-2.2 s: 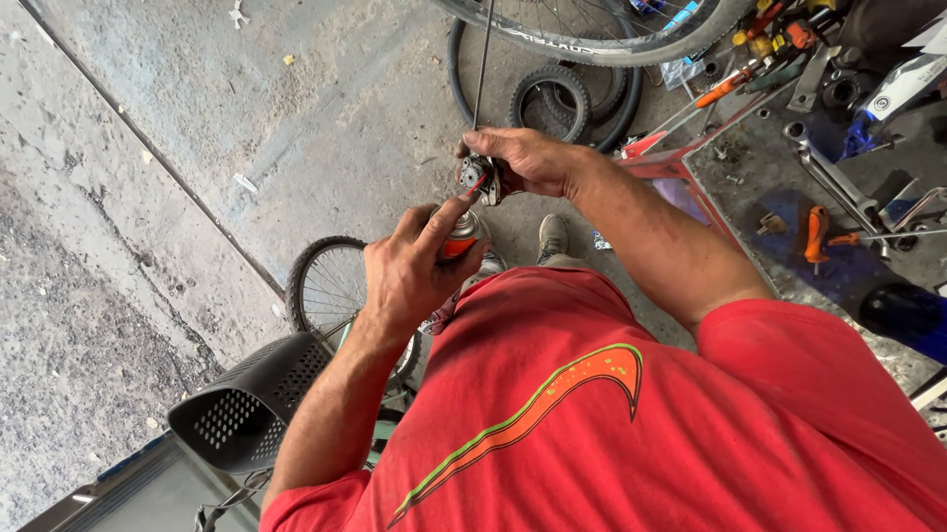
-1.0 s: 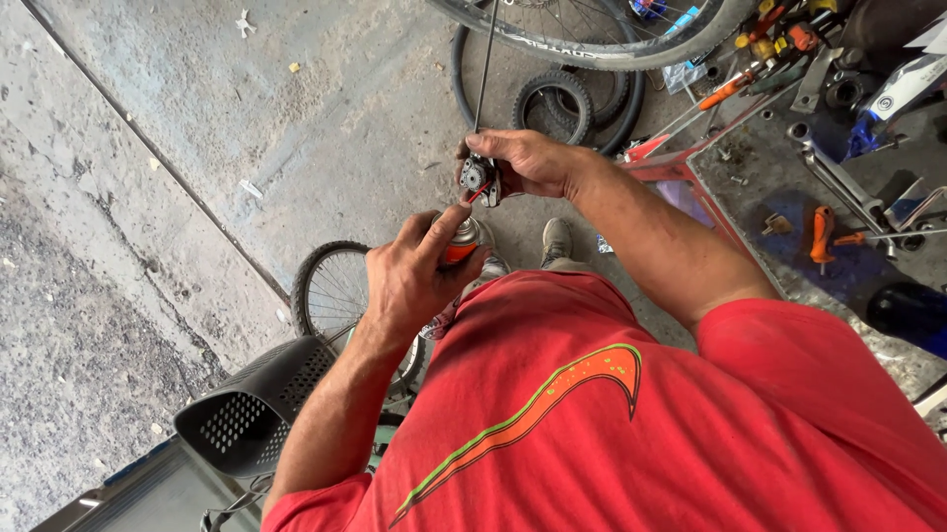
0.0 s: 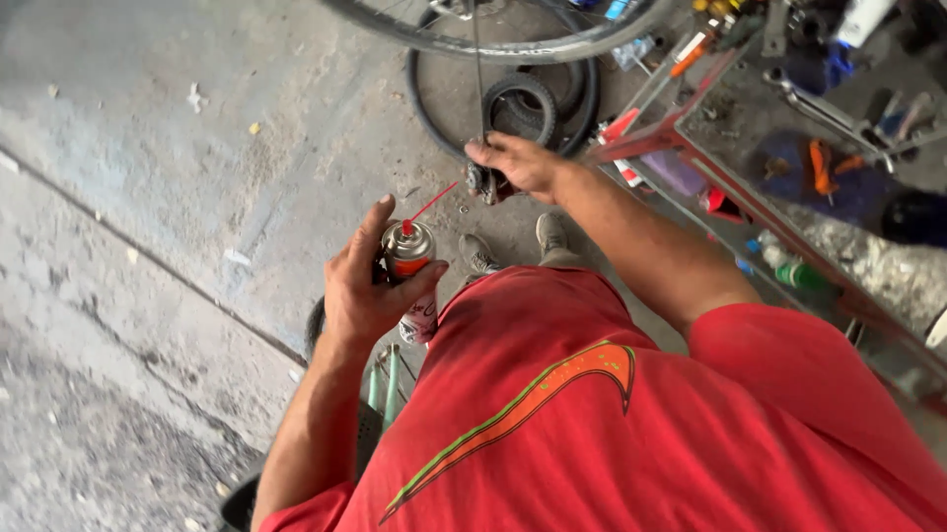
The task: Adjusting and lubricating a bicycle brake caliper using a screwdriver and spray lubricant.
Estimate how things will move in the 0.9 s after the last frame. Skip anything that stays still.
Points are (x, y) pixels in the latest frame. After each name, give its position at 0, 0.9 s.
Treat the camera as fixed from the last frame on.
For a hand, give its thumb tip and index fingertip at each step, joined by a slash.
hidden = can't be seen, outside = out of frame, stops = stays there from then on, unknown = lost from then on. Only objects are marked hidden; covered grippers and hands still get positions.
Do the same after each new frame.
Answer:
white and orange spray lubricant can: (411, 270) outside
left hand: (442, 266)/(389, 202) (937, 138)/outside
right hand: (464, 150)/(468, 155) (434, 195)/(443, 197)

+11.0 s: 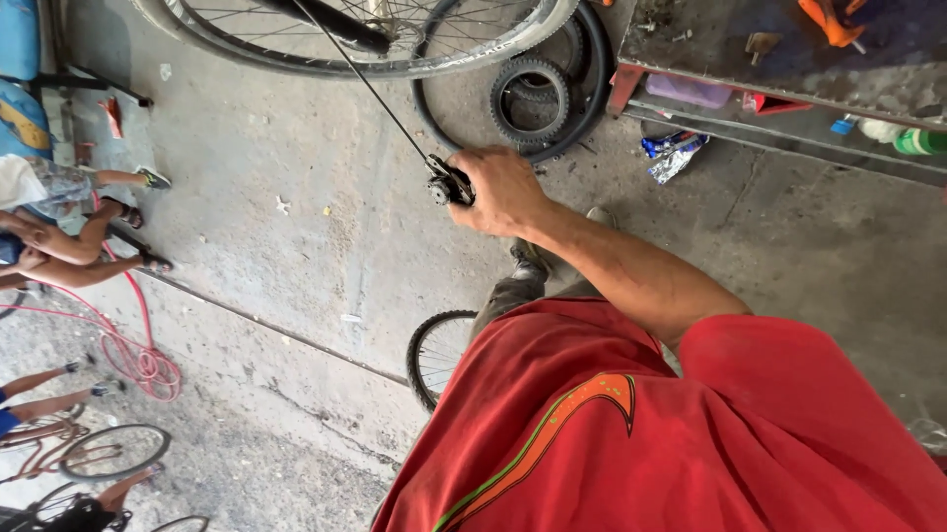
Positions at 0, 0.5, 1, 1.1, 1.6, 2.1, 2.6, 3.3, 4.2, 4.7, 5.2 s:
black disc brake caliper with cable: (448, 186) (446, 177) (426, 161) (422, 159) (450, 149) (506, 135) (511, 121) (452, 196) (414, 190) (385, 200) (389, 195)
red and black screwdriver multi-tool: hidden hidden hidden (241, 321) (366, 271) (463, 205) (473, 167) (416, 240) (383, 214) (372, 196) (360, 176)
right hand: (454, 205)/(451, 170) (447, 202)/(455, 155) (423, 194)/(423, 148) (417, 191)/(421, 145) (436, 179)/(452, 149) (513, 161)/(500, 119) (528, 111)/(501, 130) (443, 212)/(435, 197) (411, 209)/(388, 155) (386, 216)/(351, 173) (377, 214)/(377, 189)

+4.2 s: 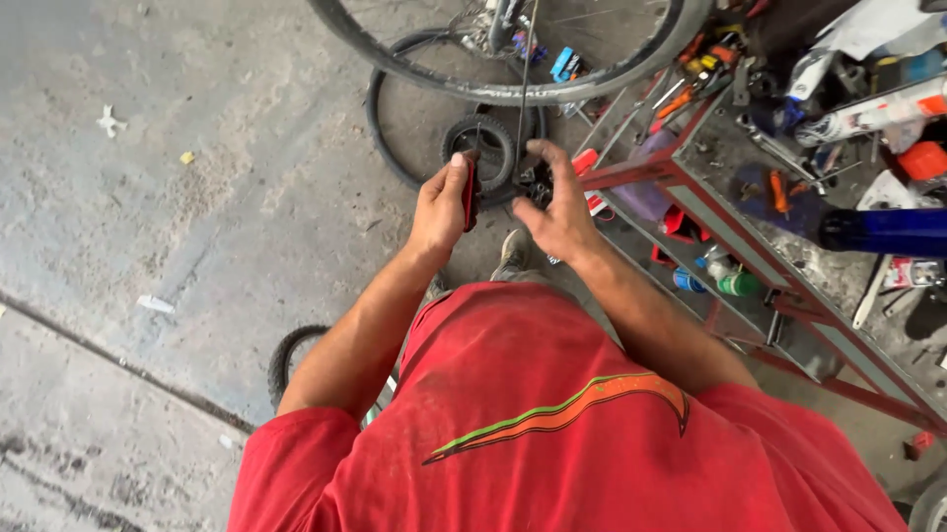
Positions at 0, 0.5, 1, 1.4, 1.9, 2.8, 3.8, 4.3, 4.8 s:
black disc brake caliper with cable: (537, 183) (532, 180) (536, 177) (523, 179) (506, 186) (511, 179) (511, 175) (520, 151) (507, 155)
red and black screwdriver multi-tool: (468, 192) (477, 170) (487, 147) (472, 179) (457, 183) (471, 202) (466, 216) (469, 213) (452, 189)
left hand: (459, 163)/(479, 161) (517, 126)/(520, 107) (478, 118)/(479, 94) (494, 171)/(477, 136) (471, 186)/(459, 142) (509, 198)/(496, 191) (485, 212)/(485, 214) (480, 221)/(475, 215) (469, 188)/(471, 195)
right hand: (518, 199)/(532, 142) (516, 195)/(512, 140) (505, 189)/(520, 166) (503, 177)/(514, 166) (485, 212)/(492, 197) (497, 201)/(511, 189) (496, 146)/(501, 138) (498, 140)/(507, 128) (487, 138)/(496, 134)

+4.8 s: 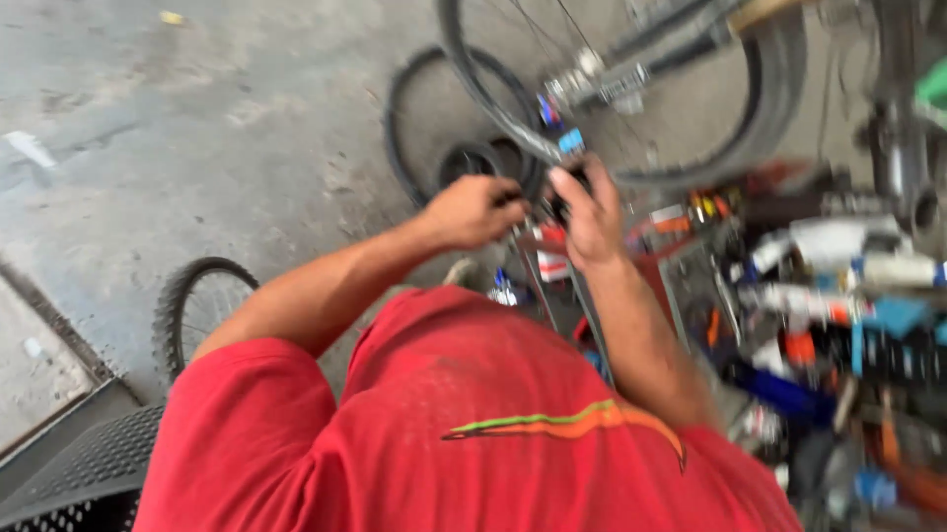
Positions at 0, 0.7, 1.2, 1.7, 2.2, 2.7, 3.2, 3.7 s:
black disc brake caliper with cable: (564, 195) (567, 195) (568, 199) (567, 171) (565, 155) (549, 139) (508, 138) (538, 187)
red and black screwdriver multi-tool: (506, 199) (519, 225) (529, 226) (537, 212) (525, 185) (509, 195) (493, 204) (479, 212)
left hand: (524, 207)/(518, 213) (538, 230)/(523, 221) (528, 234)/(517, 225) (549, 231)/(530, 217) (543, 195)/(532, 213) (535, 189)/(504, 183) (447, 167)/(445, 163) (496, 217)/(467, 241)
right hand: (557, 172)/(562, 173) (564, 163)/(571, 163) (563, 170)/(570, 169) (558, 140)/(569, 141) (551, 136)/(573, 135) (540, 119)/(555, 120) (492, 131)/(502, 125) (515, 172)/(533, 171)

